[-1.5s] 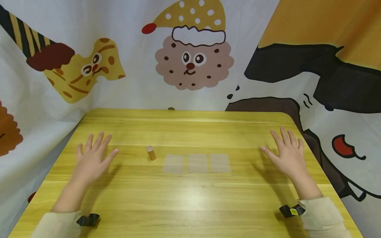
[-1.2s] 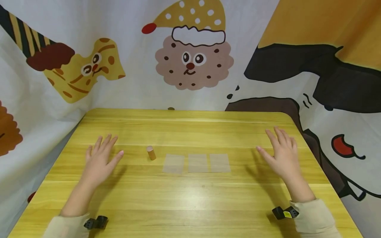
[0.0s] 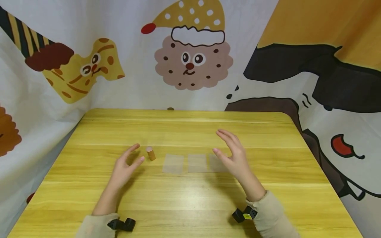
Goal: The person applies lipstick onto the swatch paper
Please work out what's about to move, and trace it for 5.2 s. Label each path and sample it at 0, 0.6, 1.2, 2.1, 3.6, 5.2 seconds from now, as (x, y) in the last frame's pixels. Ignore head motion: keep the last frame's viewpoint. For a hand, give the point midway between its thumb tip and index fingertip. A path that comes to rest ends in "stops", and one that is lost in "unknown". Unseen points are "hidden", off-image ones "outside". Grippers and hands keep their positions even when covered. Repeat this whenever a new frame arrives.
rose-gold lipstick cap: (151, 153) (151, 153) (150, 152) (152, 150) (160, 152) hidden
left hand: (141, 152) (148, 154) (151, 156) (154, 157) (158, 159) (158, 158)
right hand: (217, 141) (187, 146) (166, 149) (162, 149) (160, 150) unknown

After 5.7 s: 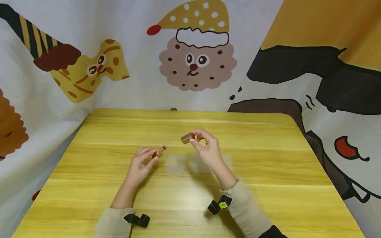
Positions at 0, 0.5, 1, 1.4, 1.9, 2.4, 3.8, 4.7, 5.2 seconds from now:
rose-gold lipstick cap: (188, 138) (195, 137) (208, 136) (222, 137) (235, 141) (240, 145) (241, 152) stops
right hand: (191, 137) (198, 136) (212, 136) (226, 137) (238, 141) (243, 145) (242, 151) (243, 147) (230, 144)

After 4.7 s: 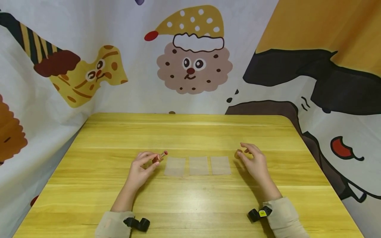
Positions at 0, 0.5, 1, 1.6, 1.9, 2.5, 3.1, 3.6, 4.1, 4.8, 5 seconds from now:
right hand: (241, 149) (228, 146) (209, 148) (190, 150) (184, 151) (172, 155) (168, 158) stops

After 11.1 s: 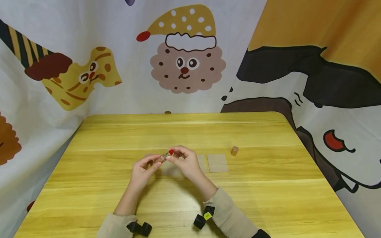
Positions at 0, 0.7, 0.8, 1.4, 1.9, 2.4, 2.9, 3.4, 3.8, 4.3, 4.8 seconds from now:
red lipstick in rose-gold tube: (165, 157) (161, 153) (161, 153) (166, 153) (169, 155) (174, 159) (183, 160) (189, 158) (194, 155) (203, 153) (206, 155)
left hand: (161, 161) (158, 157) (158, 157) (162, 157) (165, 159) (171, 162) (180, 163) (186, 161) (192, 157) (200, 156) (204, 157)
right hand: (168, 155) (180, 152) (184, 152) (205, 155) (218, 160) (224, 163) stops

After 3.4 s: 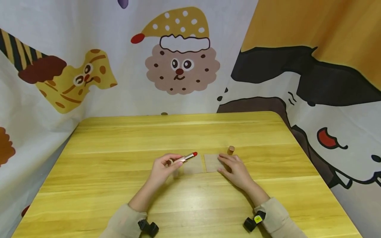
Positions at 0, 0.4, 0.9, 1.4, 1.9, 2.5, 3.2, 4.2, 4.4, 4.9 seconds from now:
red lipstick in rose-gold tube: (185, 159) (190, 155) (199, 153) (203, 155) (204, 157) (204, 159) (204, 161) (203, 164) stops
left hand: (183, 161) (188, 157) (196, 156) (201, 157) (204, 159) (206, 160) (207, 162) (206, 166) stops

